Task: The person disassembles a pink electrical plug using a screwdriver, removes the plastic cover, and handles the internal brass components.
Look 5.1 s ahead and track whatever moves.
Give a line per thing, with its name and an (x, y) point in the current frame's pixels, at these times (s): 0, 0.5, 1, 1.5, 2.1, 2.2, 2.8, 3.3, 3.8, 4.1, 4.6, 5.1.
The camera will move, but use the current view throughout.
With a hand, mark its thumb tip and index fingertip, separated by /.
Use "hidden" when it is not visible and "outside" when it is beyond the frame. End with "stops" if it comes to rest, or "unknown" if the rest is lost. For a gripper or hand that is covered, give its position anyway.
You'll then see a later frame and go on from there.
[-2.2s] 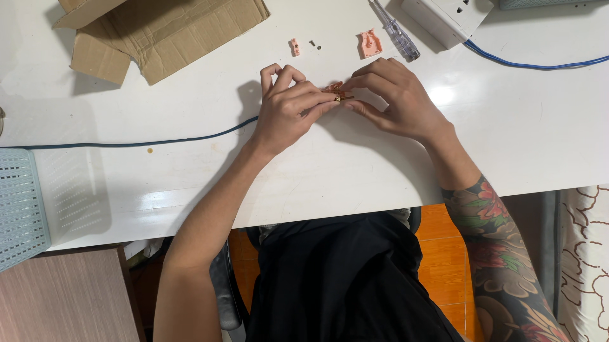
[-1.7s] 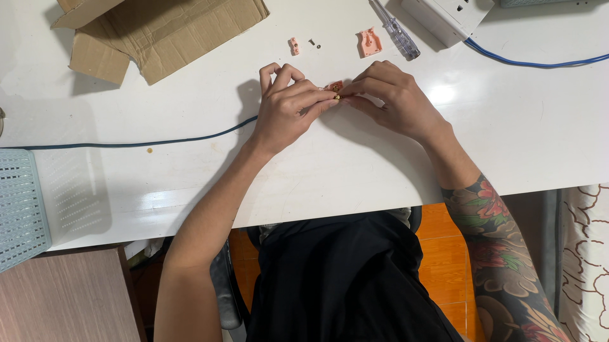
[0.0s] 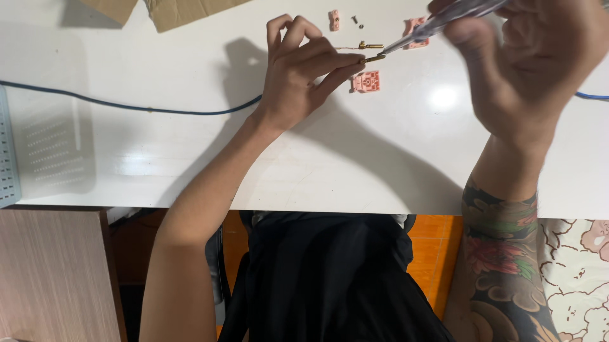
clear-handled screwdriver: (442, 19) (407, 31) (401, 38) (405, 39) (395, 47) (396, 47) (396, 50) (428, 40) (471, 36) (492, 12) stops
brass plug pin: (373, 59) (374, 60) (375, 62) (374, 63) (374, 64) (370, 65) (369, 70) (378, 72) (376, 70) (373, 62) (375, 67) (379, 77)
brass plug pin: (371, 46) (368, 48) (369, 50) (370, 51) (368, 53) (367, 52) hidden hidden (375, 56) (375, 49) (375, 56) (382, 67)
dark blue power cord: (171, 111) (174, 111) (176, 111) (174, 113) (174, 113) (176, 113) (175, 110) (175, 110) (175, 108) (178, 108) (179, 107) (186, 101)
left hand: (362, 63)/(359, 61) (364, 64)/(360, 62) (364, 66)/(361, 64) (364, 67)/(363, 65) (364, 66)/(364, 62) (365, 68)/(364, 64) (365, 68)/(366, 69) (365, 69)/(365, 74) (368, 68)/(364, 66) (365, 60)/(364, 56) (369, 68)/(368, 61) (376, 89)/(375, 64)
right hand: (450, 18)/outside (415, 15)/(421, 28) (408, 21)/(398, 35) (415, 26)/(395, 33) (401, 36)/(386, 27) (391, 36)/(392, 31) (383, 39)/(370, 29) (381, 38)/(379, 17) (460, 31)/(476, 16) (479, 33)/(493, 39) (434, 57)/(438, 40) (387, 77)/(385, 70)

